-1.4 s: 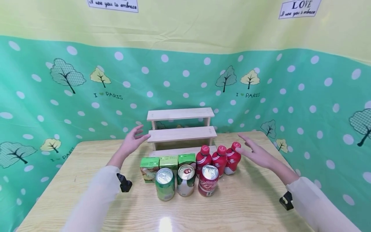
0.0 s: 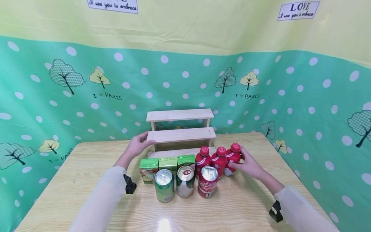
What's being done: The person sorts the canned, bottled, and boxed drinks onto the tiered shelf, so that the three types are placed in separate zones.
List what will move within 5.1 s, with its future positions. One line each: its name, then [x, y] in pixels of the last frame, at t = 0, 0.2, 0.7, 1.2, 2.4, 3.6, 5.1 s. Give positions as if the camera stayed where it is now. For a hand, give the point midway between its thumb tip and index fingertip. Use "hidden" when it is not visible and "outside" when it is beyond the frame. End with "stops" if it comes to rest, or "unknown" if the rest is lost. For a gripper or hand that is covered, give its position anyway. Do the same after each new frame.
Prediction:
red plastic drink bottle: [232, 159] [232, 159] [233, 159] [238, 142] [184, 98] [164, 100] [164, 100]
right hand: [230, 156] [230, 156] [231, 155] [238, 135] [182, 89] [161, 92] [161, 94]

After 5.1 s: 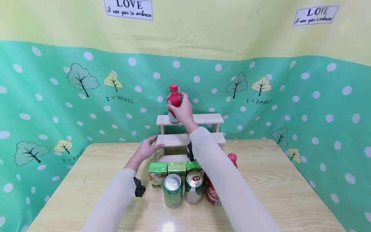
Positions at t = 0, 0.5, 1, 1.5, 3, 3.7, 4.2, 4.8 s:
right hand: [172, 98] [177, 98] [188, 99] [201, 104] [226, 161] [226, 167] [227, 168] [229, 168]

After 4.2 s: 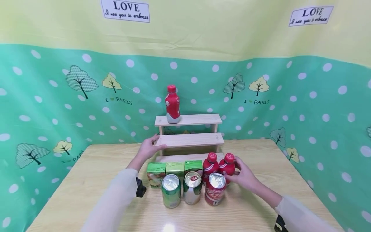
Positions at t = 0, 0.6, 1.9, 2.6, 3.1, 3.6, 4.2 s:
red plastic drink bottle: [227, 168] [227, 169] [227, 168] [227, 169] [231, 161] [231, 147] [223, 126]
right hand: [224, 168] [226, 168] [227, 166] [227, 168] [230, 159] [231, 143] [223, 122]

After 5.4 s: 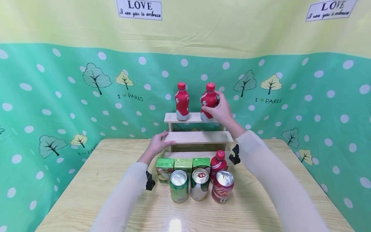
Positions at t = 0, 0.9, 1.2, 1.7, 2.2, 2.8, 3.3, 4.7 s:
red plastic drink bottle: [209, 103] [203, 102] [201, 102] stops
right hand: [208, 98] [202, 97] [199, 97] [200, 97] [198, 97] [199, 97] [203, 102] [219, 155]

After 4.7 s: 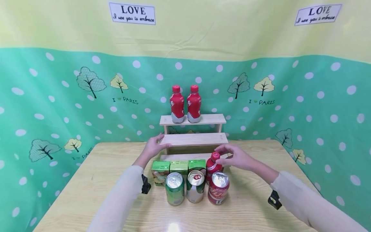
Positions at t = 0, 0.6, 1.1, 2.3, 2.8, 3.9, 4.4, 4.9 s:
red plastic drink bottle: [213, 167] [213, 167] [213, 167] [214, 166] [218, 161] [230, 146] [231, 134] [228, 119]
right hand: [214, 157] [214, 164] [211, 164] [211, 164] [216, 158] [229, 139] [231, 125] [227, 109]

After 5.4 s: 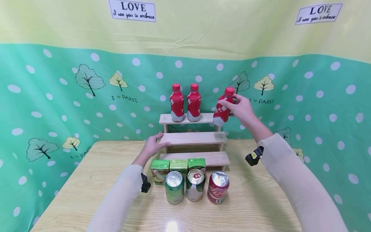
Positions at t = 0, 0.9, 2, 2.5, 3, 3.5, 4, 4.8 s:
red plastic drink bottle: [224, 107] [215, 102] [213, 103] stops
right hand: [223, 97] [214, 91] [213, 93] [214, 93] [214, 93] [212, 92] [212, 92] [214, 98]

